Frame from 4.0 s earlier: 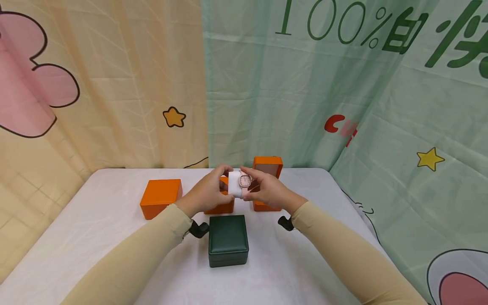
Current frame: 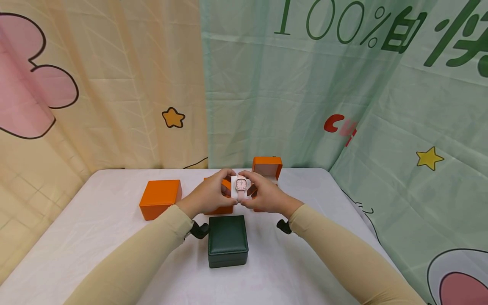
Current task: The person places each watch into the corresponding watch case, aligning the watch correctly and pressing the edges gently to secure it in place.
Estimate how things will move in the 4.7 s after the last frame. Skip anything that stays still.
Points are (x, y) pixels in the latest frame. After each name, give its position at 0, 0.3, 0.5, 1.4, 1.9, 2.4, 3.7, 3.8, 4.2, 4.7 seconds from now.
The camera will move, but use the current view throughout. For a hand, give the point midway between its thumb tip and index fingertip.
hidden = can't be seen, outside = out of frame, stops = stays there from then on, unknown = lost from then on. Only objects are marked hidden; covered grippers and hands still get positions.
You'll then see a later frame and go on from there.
pink watch on white cushion: (241, 187) (241, 187) (241, 187) (242, 186) (243, 185) (247, 182) (271, 180) (271, 181) (273, 184) (272, 187)
left hand: (235, 189) (236, 190) (236, 189) (237, 189) (237, 187) (242, 184) (266, 182) (267, 183) (268, 187) (268, 190)
right hand: (236, 189) (236, 189) (236, 188) (238, 188) (242, 186) (249, 183) (272, 181) (273, 182) (273, 184) (273, 187)

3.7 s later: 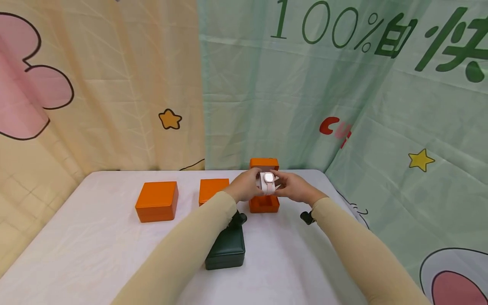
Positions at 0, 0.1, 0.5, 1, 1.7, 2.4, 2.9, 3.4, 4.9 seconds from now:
pink watch on white cushion: (268, 181) (268, 183) (270, 185) (269, 188) (266, 191) (265, 194) stops
left hand: (263, 183) (263, 184) (265, 188) (264, 191) (261, 195) (259, 200) stops
right hand: (269, 183) (269, 183) (270, 185) (269, 188) (266, 192) (266, 196) stops

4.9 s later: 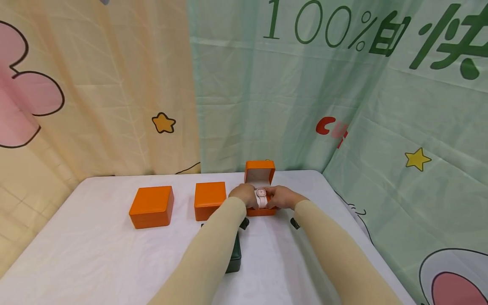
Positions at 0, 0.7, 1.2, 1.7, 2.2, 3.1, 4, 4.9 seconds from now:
left hand: (254, 203) (255, 202) (256, 201) (257, 200) (255, 201) (255, 202) (245, 161) (249, 166)
right hand: (262, 200) (261, 200) (262, 199) (261, 200) (261, 200) (261, 200) (275, 159) (269, 163)

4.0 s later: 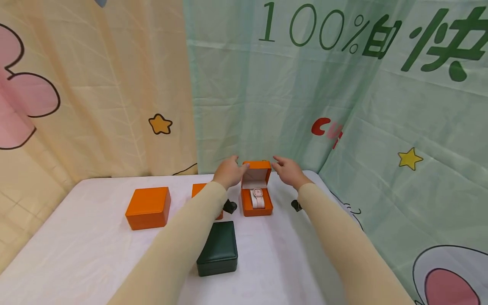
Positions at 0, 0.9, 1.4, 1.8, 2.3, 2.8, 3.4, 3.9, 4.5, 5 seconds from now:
left hand: (242, 161) (245, 166) (245, 167) (245, 167) (245, 168) (246, 169) (246, 171) (247, 173) (248, 176) (248, 178)
right hand: (271, 160) (266, 163) (266, 164) (266, 165) (266, 166) (266, 167) (267, 168) (267, 170) (268, 172) (268, 174)

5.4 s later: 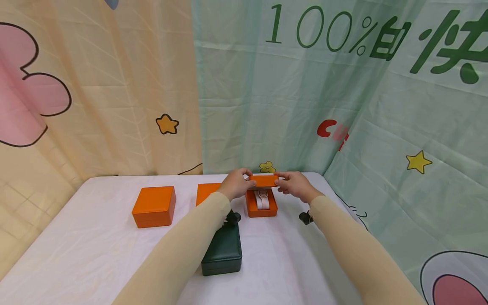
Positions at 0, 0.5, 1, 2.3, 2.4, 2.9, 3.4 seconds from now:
left hand: (253, 181) (253, 182) (253, 183) (253, 189) (253, 189) (253, 191) (254, 201)
right hand: (273, 178) (273, 179) (273, 181) (274, 186) (274, 187) (274, 189) (275, 198)

